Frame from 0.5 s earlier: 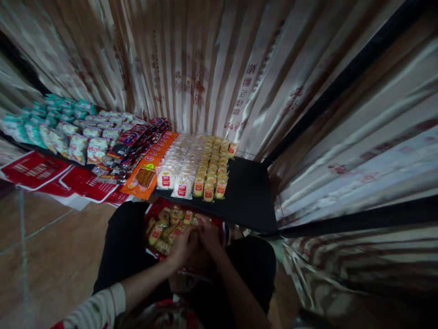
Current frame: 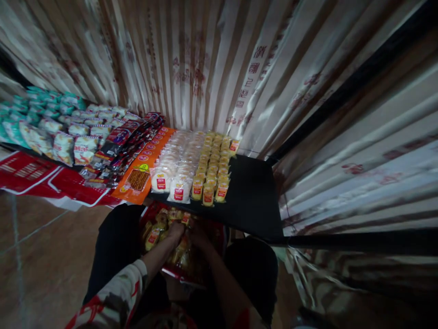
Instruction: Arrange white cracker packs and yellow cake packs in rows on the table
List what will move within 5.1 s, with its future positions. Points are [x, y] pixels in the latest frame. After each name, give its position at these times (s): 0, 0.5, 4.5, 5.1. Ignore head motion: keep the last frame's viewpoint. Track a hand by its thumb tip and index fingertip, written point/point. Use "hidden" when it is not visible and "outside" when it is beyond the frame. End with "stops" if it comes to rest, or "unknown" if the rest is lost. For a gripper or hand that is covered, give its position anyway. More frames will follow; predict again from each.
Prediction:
yellow cake pack with red label: hidden [188, 225] [242, 149] [242, 149]
right hand: [186, 231]/[184, 220] [191, 222]/[190, 222] [183, 239]/[178, 232] [185, 238]/[185, 229]

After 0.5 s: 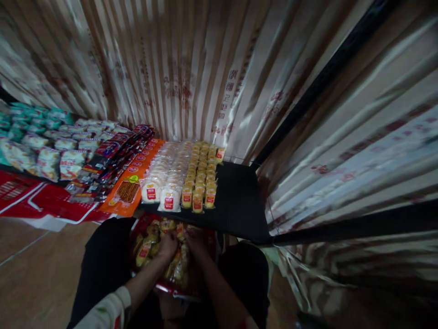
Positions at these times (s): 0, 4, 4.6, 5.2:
yellow cake pack with red label: [181, 234] [228, 156] stops
yellow cake pack with red label: hidden [169, 243] [172, 245] [194, 249]
right hand: [183, 230]/[182, 231] [176, 248]/[171, 242] [178, 247]/[177, 238] [193, 255]/[189, 240]

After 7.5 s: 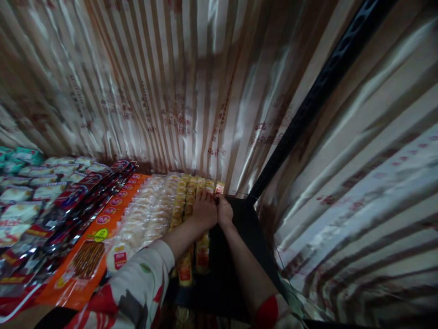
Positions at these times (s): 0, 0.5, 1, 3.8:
left hand: [214, 207]/[213, 201] [216, 207]/[215, 201] [233, 245]/[234, 232] outside
right hand: [216, 202]/[212, 200] [216, 202]/[214, 199] [226, 227]/[220, 221] outside

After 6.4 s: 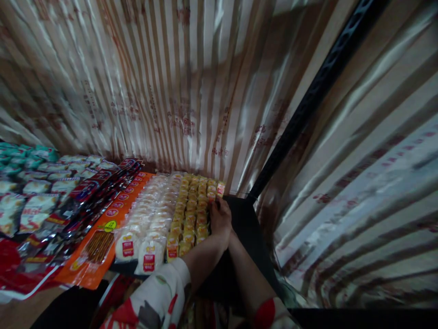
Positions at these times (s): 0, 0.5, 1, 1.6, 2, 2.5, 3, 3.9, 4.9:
yellow cake pack with red label: hidden hidden hidden hidden outside outside outside [219, 272] [215, 207]

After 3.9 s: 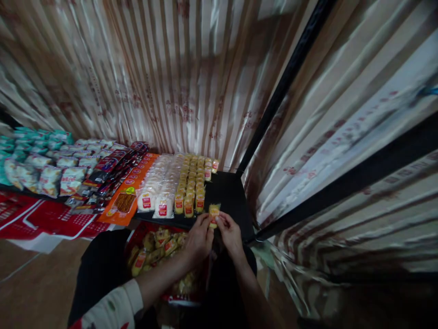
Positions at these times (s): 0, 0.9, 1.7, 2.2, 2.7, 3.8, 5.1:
yellow cake pack with red label: [214, 214] [212, 178] hidden hidden [209, 177] stops
yellow cake pack with red label: hidden hidden hidden hidden hidden [177, 272] [183, 249]
left hand: [209, 230]/[215, 218] [219, 192]/[214, 186] unknown
right hand: [216, 217]/[216, 214] [214, 183]/[213, 179] unknown

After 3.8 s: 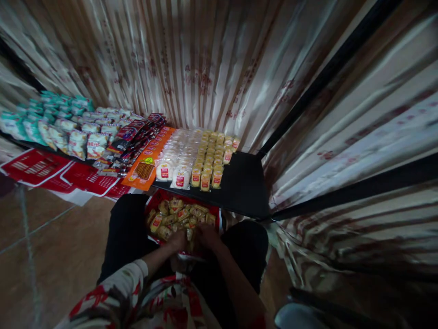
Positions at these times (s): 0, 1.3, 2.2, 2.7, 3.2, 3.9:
yellow cake pack with red label: [190, 235] [199, 216] [227, 197] [238, 171] [230, 158] [228, 157]
left hand: [184, 242]/[186, 235] [193, 226]/[193, 210] [225, 201]/[231, 185] [243, 184]/[240, 176] [239, 173]/[233, 166] [235, 171]/[231, 166]
right hand: [198, 231]/[194, 230] [208, 219]/[211, 216] [229, 206]/[228, 198] [239, 176]/[238, 172] [232, 164]/[231, 160] [231, 166]/[229, 160]

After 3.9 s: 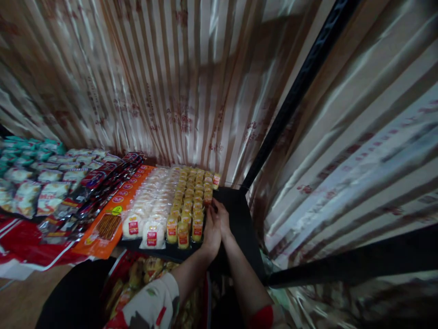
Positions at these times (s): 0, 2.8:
left hand: [216, 216]/[211, 208] [155, 268]/[158, 270]
right hand: [212, 208]/[209, 200] [182, 277]/[179, 268]

